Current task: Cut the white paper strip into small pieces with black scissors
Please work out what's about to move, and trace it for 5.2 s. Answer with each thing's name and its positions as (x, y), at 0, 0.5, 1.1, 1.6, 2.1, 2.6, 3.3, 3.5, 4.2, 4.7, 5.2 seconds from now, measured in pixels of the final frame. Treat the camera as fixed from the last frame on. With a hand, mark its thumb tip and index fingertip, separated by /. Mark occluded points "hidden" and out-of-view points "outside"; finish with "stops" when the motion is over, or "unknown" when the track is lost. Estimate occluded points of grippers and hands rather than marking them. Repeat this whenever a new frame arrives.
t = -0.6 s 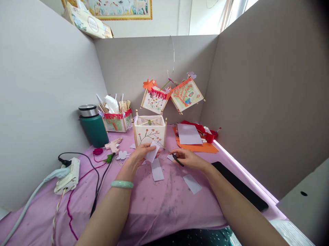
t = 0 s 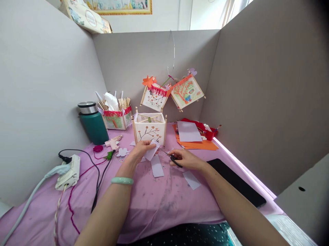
black smartphone: (236, 182) (236, 182) (236, 182) (236, 182) (236, 182) (236, 182) (236, 182) (236, 182) (232, 181) (215, 157) (210, 152)
right hand: (169, 164)/(167, 158) (167, 163)/(166, 157) (169, 163)/(167, 157) (169, 164)/(169, 158) (168, 163)/(166, 157) (167, 163)/(166, 156) (177, 167)/(175, 162) (183, 165)/(182, 165) (222, 177)/(226, 167) (208, 154)/(216, 148) (213, 148)/(211, 145)

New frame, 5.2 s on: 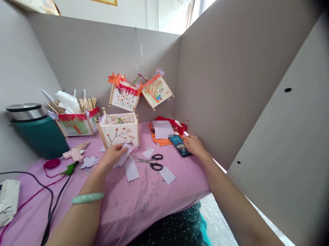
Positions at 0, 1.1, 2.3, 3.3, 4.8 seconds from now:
black-handled scissors: (151, 161) (151, 161) (153, 158) (144, 157) (142, 159)
left hand: (132, 149)/(129, 151) (132, 149)/(129, 151) (125, 147)/(126, 147) (125, 148)/(127, 144) (128, 150)/(128, 146)
right hand: (184, 142)/(182, 140) (190, 143)/(186, 139) (158, 164)/(157, 161) (141, 164)/(139, 156) (140, 167)/(137, 161)

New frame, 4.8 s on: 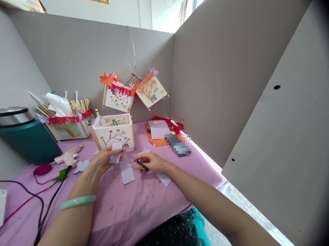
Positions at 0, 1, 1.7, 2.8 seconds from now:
black-handled scissors: (137, 161) (137, 154) (137, 157) (139, 158)
right hand: (135, 169)/(133, 163) (134, 164)/(133, 155) (135, 166)/(134, 158) (137, 167)/(137, 160)

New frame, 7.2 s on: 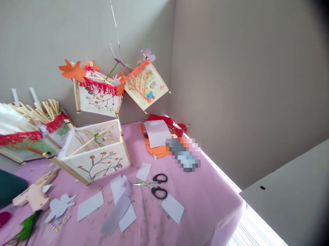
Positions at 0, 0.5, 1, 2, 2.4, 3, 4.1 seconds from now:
black-handled scissors: (152, 184) (152, 184) (152, 184) (143, 174) (139, 177) (146, 181) (142, 181)
long white paper strip: (118, 207) (118, 207) (118, 207) (121, 191) (110, 192) (113, 189) (118, 190)

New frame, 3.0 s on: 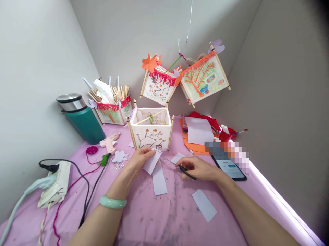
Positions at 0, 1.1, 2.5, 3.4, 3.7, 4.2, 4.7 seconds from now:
left hand: (159, 150)/(154, 154) (163, 157)/(162, 159) (163, 155)/(161, 160) stops

